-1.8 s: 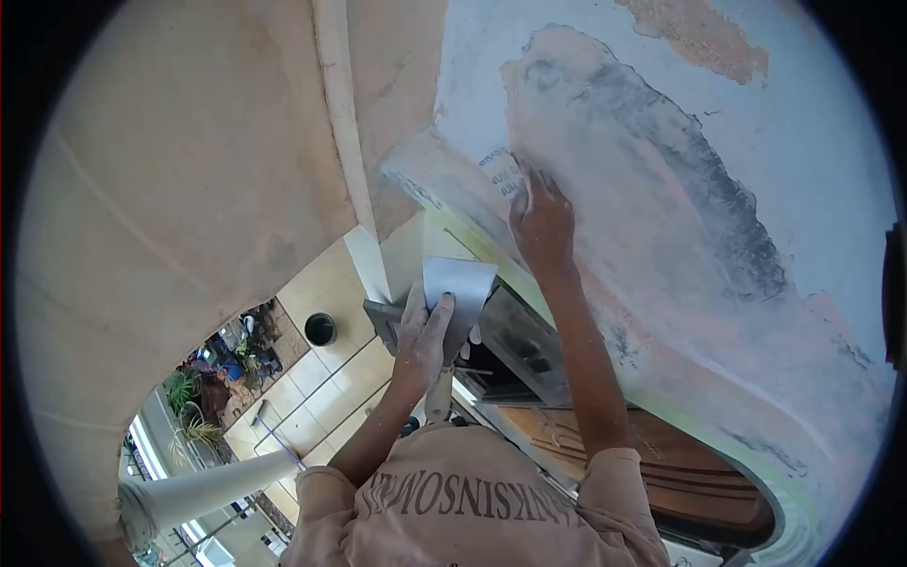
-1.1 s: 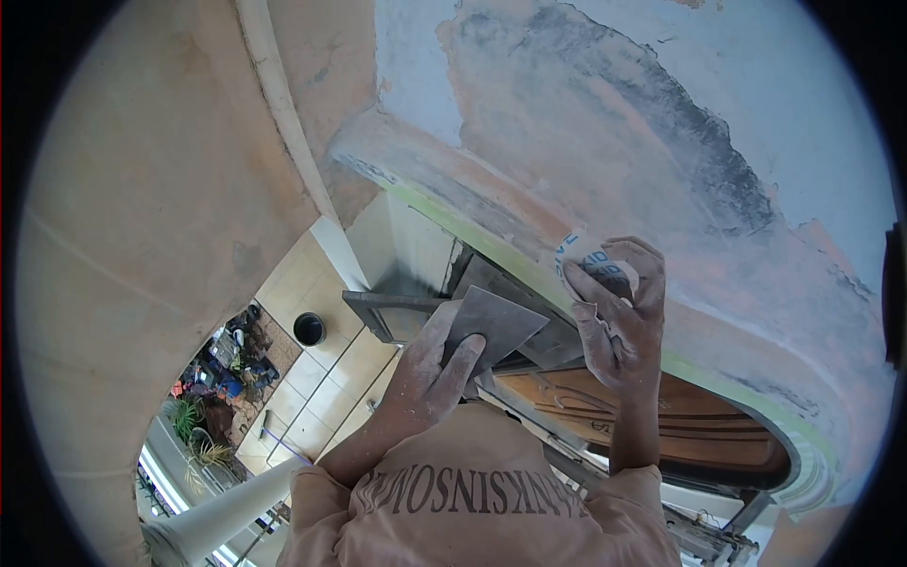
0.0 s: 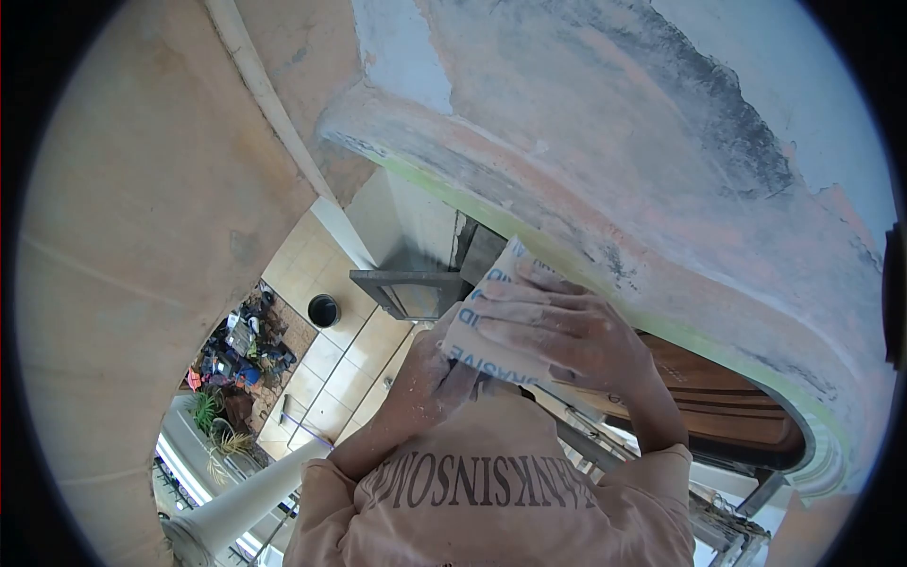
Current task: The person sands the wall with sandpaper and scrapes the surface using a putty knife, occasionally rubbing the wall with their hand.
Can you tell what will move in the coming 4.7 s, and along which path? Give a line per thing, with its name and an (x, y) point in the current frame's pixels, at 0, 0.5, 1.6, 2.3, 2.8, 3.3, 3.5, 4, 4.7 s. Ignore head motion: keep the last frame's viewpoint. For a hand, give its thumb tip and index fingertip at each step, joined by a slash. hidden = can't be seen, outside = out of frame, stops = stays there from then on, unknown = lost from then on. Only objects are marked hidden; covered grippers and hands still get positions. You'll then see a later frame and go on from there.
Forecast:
sandpaper sheet: (496, 319) (503, 311) (557, 269) (555, 284) (563, 310) (527, 348) (518, 363) (513, 374) (524, 333)
metal putty knife: (476, 380) (479, 368) (508, 333) (515, 335) (512, 341) (476, 388) (468, 409) (475, 398) (484, 382)
left hand: (485, 348)/(492, 326) (483, 338)/(489, 327) (501, 354)/(495, 340) (508, 364)/(499, 345) (505, 374)/(498, 334) (507, 359)/(506, 340) (506, 366)/(505, 348) (515, 363)/(519, 319) (514, 378)/(506, 348)
right hand: (525, 345)/(491, 326) (523, 336)/(500, 313) (565, 292)/(549, 257) (566, 349)/(548, 306) (570, 332)/(554, 299) (552, 359)/(533, 330) (534, 400)/(530, 375) (545, 376)/(527, 343) (535, 373)/(514, 344)

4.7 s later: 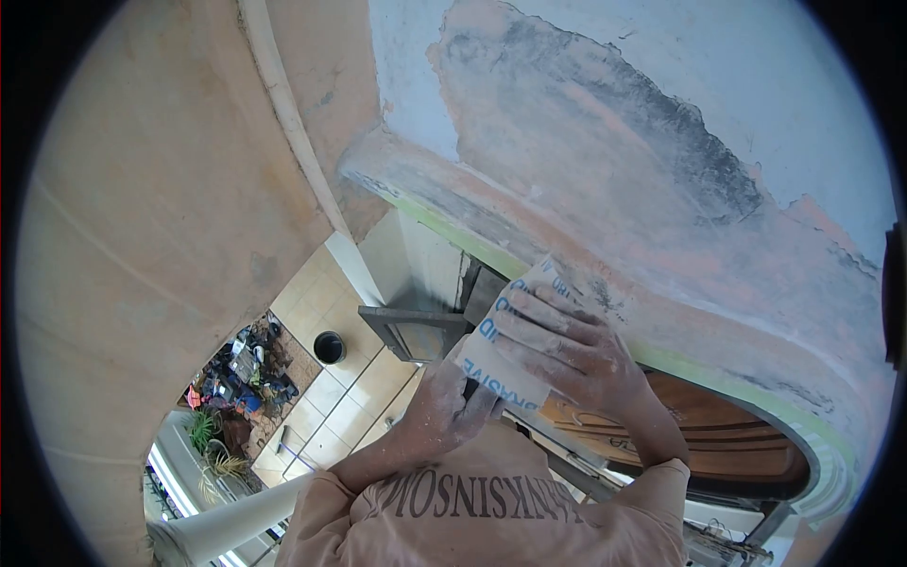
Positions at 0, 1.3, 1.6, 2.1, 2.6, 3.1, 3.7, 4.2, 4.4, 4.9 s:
sandpaper sheet: (507, 343) (494, 356) (494, 350) (489, 323) (498, 318) (483, 335) (589, 273) (600, 297) (568, 317) (507, 327)
metal putty knife: (473, 391) hidden hidden (483, 383) (478, 367) (473, 347) (466, 320) (475, 318) (480, 318) (460, 326)
left hand: (500, 387)/(495, 362) (500, 394)/(503, 371) (499, 396)/(500, 365) (493, 386)/(495, 358) (493, 366)/(486, 349) (497, 362)/(492, 349) (468, 323)/(487, 310) (508, 354)/(444, 261) (499, 349)/(441, 261) (488, 362)/(439, 271)
right hand: (517, 380)/(498, 350) (526, 385)/(508, 359) (524, 370)/(502, 336) (520, 356)/(499, 319) (522, 347)/(507, 314) (513, 346)/(492, 315) (600, 303)/(595, 272) (600, 324)/(598, 286) (565, 341)/(558, 305) (513, 348)/(503, 309)

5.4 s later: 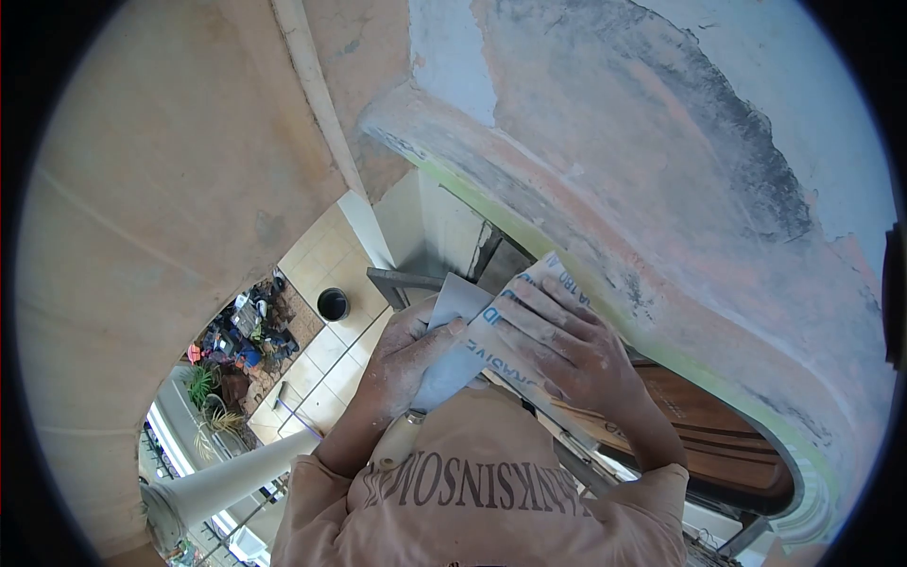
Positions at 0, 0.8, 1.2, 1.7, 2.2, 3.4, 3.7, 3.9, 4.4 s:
sandpaper sheet: (510, 335) (523, 354) (530, 323) (530, 326) (538, 328) (523, 348) (520, 369) (527, 369) (544, 350)
metal putty knife: (453, 340) (475, 342) (476, 350) (475, 349) (472, 344) (474, 347) (478, 348) (480, 347) (485, 362)
left hand: (459, 320)/(477, 309) (468, 320)/(484, 337) (466, 321)/(488, 347) (464, 314)/(485, 339) (454, 305)/(484, 335) (466, 321)/(479, 350) (475, 322)/(476, 363) (473, 321)/(484, 357) (476, 327)/(491, 356)
right hand: (513, 375)/(496, 345) (535, 389)/(523, 356) (537, 374)/(529, 341) (537, 373)/(525, 343) (538, 364)/(536, 332) (538, 384)/(528, 356) (539, 388)/(523, 358) (546, 387)/(529, 357) (557, 392)/(544, 355)

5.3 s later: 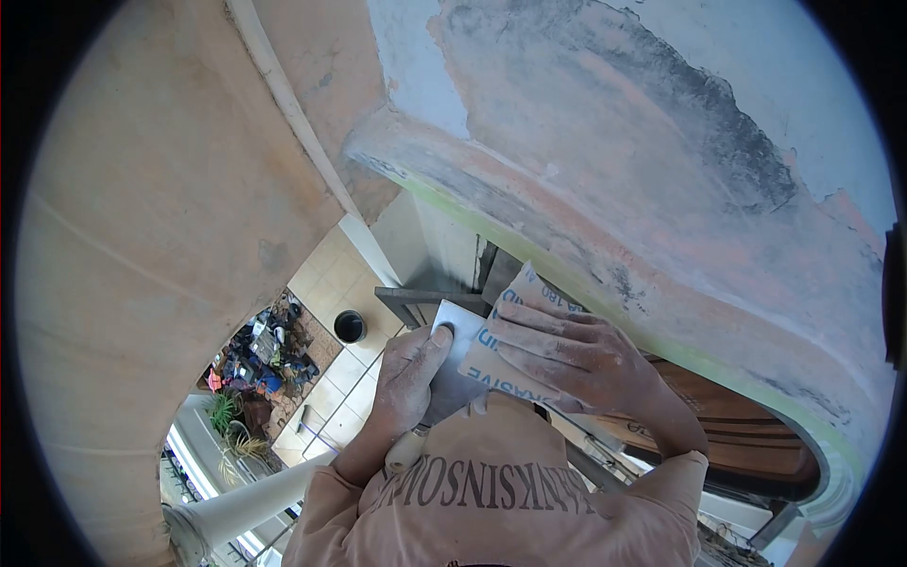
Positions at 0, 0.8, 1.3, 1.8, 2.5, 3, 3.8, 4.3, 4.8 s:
sandpaper sheet: (505, 349) (504, 371) (517, 355) (524, 347) (530, 357) (601, 306) (522, 297) (482, 279) (479, 319)
metal putty knife: (453, 357) (450, 358) (451, 364) (451, 352) (454, 365) (456, 366) (434, 349) (420, 348) (415, 338)
left hand: (442, 325)/(455, 361) (434, 325)/(461, 355) (429, 327)/(451, 359) (426, 324)/(450, 348) (425, 334)/(456, 357) (414, 337)/(453, 345) (422, 340)/(421, 335) (389, 321)/(413, 321) (383, 313)/(410, 321)
right hand: (529, 387)/(506, 356) (524, 392)/(511, 371) (533, 390)/(518, 366) (528, 390)/(517, 370) (553, 359)/(534, 338) (601, 340)/(599, 281) (529, 331)/(521, 291) (498, 305)/(483, 266) (487, 339)/(456, 312)

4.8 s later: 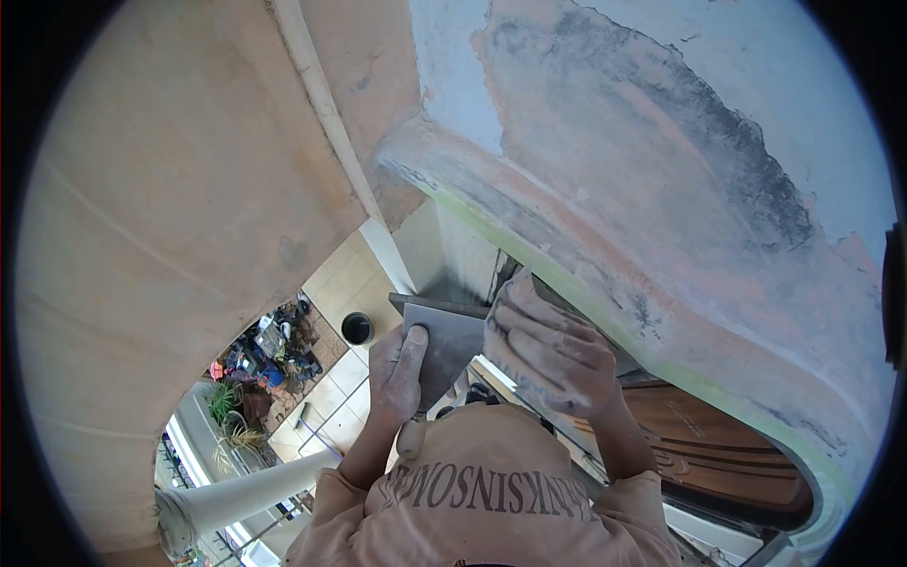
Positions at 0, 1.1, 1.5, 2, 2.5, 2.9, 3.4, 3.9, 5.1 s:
sandpaper sheet: (513, 340) (512, 323) (535, 296) (501, 368) (560, 262) (548, 302) (534, 315) (552, 360) (540, 298)
metal putty knife: (442, 352) (457, 362) (463, 385) (453, 351) (466, 359) (459, 339) (461, 343) (472, 348) (452, 355)
left hand: (414, 325)/(437, 334) (439, 343)/(456, 352) (436, 356)/(454, 368) (447, 336)/(469, 345) (438, 326)/(459, 337) (435, 309)/(457, 322) (442, 321)/(463, 330) (452, 330)/(471, 330) (424, 333)/(446, 337)
right hand: (517, 359)/(493, 332) (530, 346)/(505, 318) (547, 322)/(528, 285) (530, 375)/(504, 346) (558, 317)/(551, 286) (547, 321)/(542, 304) (542, 335)/(530, 310) (559, 366)/(546, 338) (540, 334)/(523, 294)

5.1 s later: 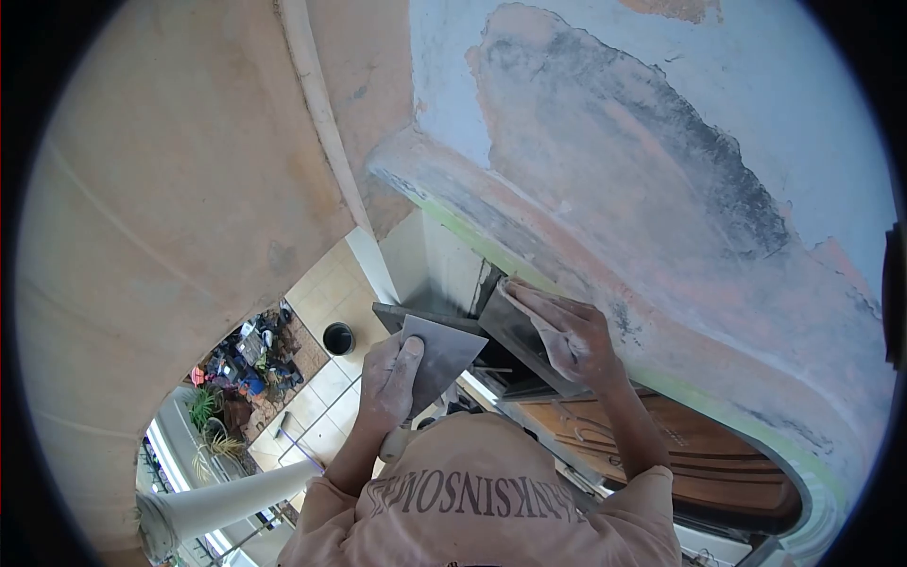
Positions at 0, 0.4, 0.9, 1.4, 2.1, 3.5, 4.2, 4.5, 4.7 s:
sandpaper sheet: (524, 303) (440, 377) (460, 291) (432, 361) (471, 320) (449, 180) (470, 182) stops
metal putty knife: (439, 357) (394, 347) (401, 362) (395, 328) (435, 361) (333, 388) (387, 326) (505, 262) (628, 222)
left hand: (413, 334)/(433, 340) (374, 330)/(392, 333) (369, 337)/(396, 349) (384, 331)/(415, 342) (405, 340)/(432, 349) (304, 370)/(312, 339) (347, 320)/(352, 281) (399, 344)/(393, 306) (351, 451)/(355, 449)
right hand: (524, 338)/(508, 299) (456, 390)/(427, 367) (474, 313)/(456, 282) (447, 375)/(412, 356) (490, 343)/(467, 318) (459, 168)/(452, 126) (434, 393)/(421, 369) (532, 351)/(539, 318) (608, 301)/(634, 277)

